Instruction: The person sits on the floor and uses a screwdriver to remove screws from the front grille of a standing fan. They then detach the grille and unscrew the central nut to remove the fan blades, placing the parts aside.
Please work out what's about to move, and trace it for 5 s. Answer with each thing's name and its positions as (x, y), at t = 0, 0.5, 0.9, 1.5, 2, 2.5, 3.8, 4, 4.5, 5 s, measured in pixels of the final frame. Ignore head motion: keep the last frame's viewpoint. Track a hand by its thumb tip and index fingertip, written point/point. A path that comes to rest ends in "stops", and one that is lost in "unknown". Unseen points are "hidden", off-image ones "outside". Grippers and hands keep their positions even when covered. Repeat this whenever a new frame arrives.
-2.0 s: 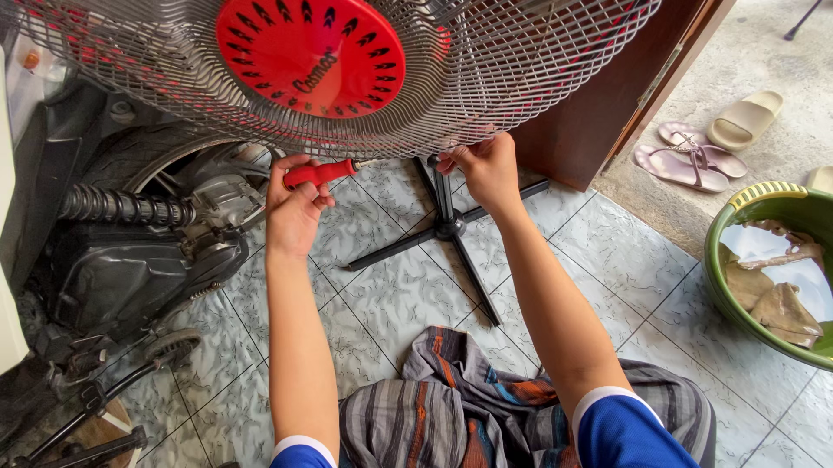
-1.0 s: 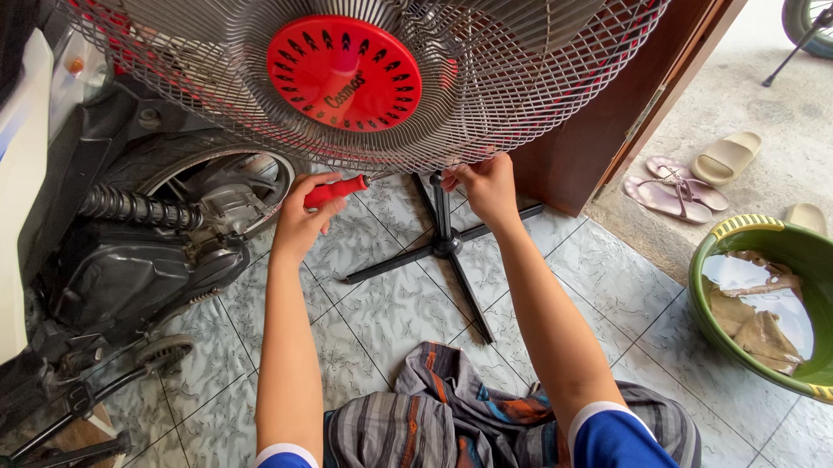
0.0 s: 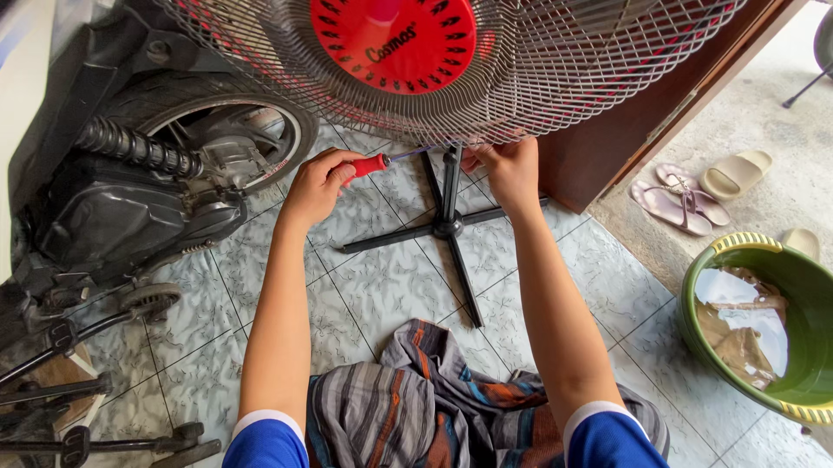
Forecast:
red-handled screwdriver: (371, 164) (365, 165) (368, 157) (368, 157) (375, 161) (379, 159) (376, 149) (375, 153) (380, 146) (378, 141)
left hand: (352, 167)/(361, 162) (360, 177)/(351, 162) (362, 167)/(358, 144) (371, 178)/(355, 152) (377, 168)/(372, 162) (376, 159)/(379, 155) (378, 153)/(376, 144) (384, 163)/(370, 140) (374, 147)/(375, 139) (378, 148)/(372, 139)

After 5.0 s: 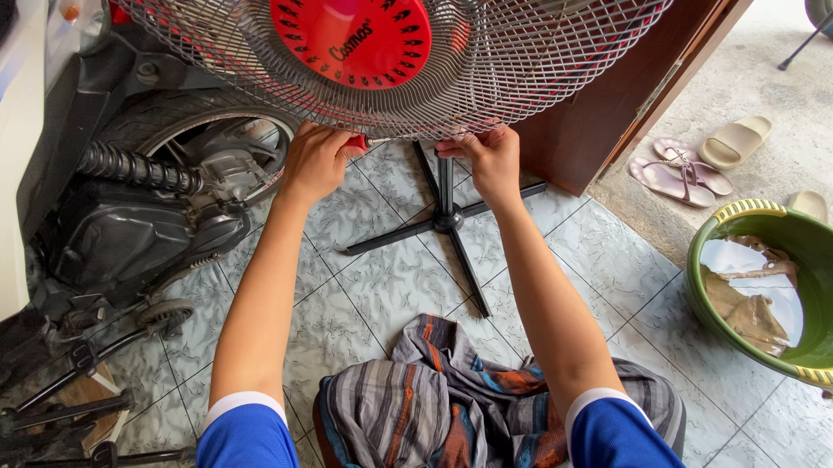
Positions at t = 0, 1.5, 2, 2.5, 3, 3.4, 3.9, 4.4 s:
left hand: (359, 149)/(352, 140) (361, 146)/(356, 141) (357, 135)/(351, 129) (364, 143)/(354, 133) (370, 153)/(348, 123) (357, 139)/(354, 136) (367, 158)/(353, 147) (361, 154)/(357, 154)

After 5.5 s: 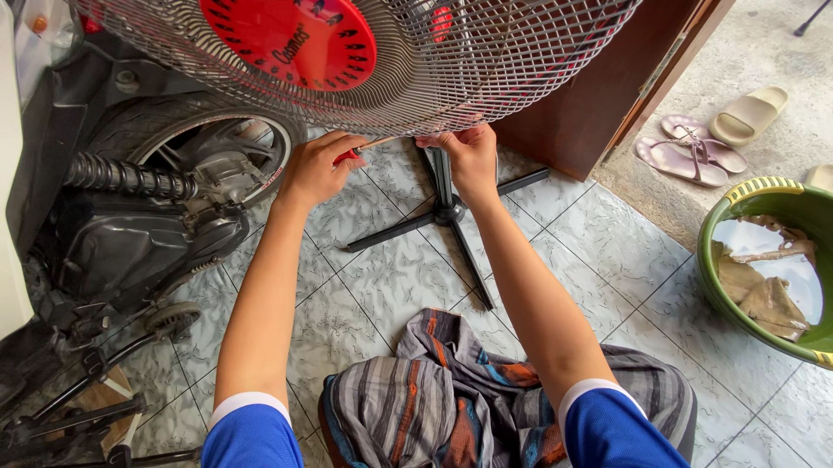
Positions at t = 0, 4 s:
red-handled screwdriver: (351, 153) (375, 322)
left hand: (355, 159)/(362, 142) (152, 81)/(172, 42)

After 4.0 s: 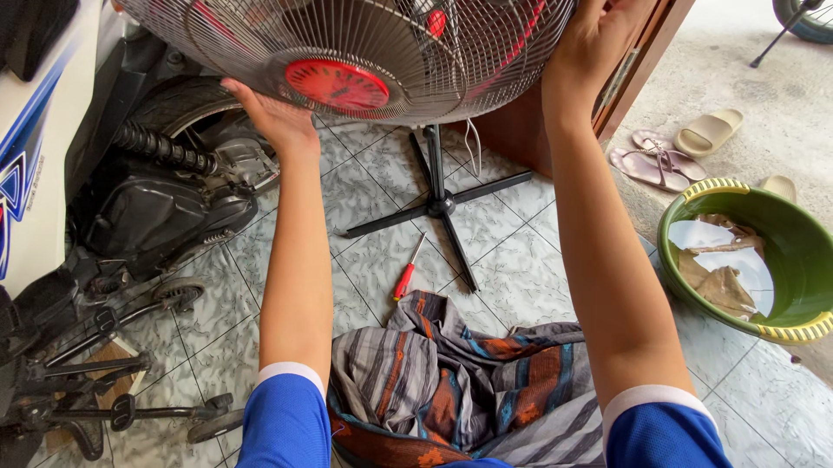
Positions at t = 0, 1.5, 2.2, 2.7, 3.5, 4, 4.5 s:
wire front fan grille with red center cap: (338, 78) (474, 368) (712, 373) (795, 302) (794, 83) (642, 81) (630, 116)
left hand: (228, 97)/(238, 75) (354, 306)/(313, 248) (527, 298)/(491, 226) (607, 233)/(594, 185) (578, 252)/(589, 211) (600, 263)/(600, 221) (601, 263)/(597, 223)

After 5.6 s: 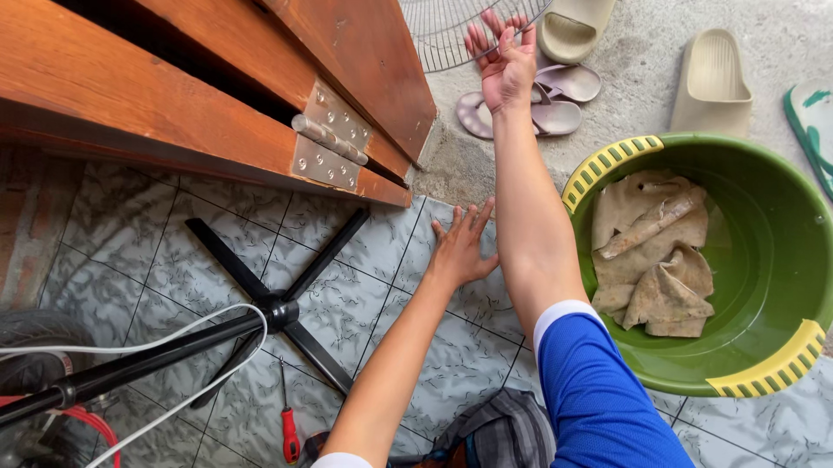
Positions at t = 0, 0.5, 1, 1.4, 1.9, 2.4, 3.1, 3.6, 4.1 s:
wire front fan grille with red center cap: (456, 23) (458, 16) (473, 36) stops
left hand: (503, 259)/(491, 200) (498, 258)/(488, 202) (496, 260)/(486, 206) (493, 256)/(484, 206) (485, 256)/(485, 209) (410, 380)/(403, 341) (347, 463)/(334, 429) outside outside
right hand: (508, 36)/(514, 30) (518, 20)/(522, 16) (474, 52)/(472, 58) (474, 60)/(489, 45) (557, 94)/(502, 75) (453, 333)/(432, 299) outside outside outside

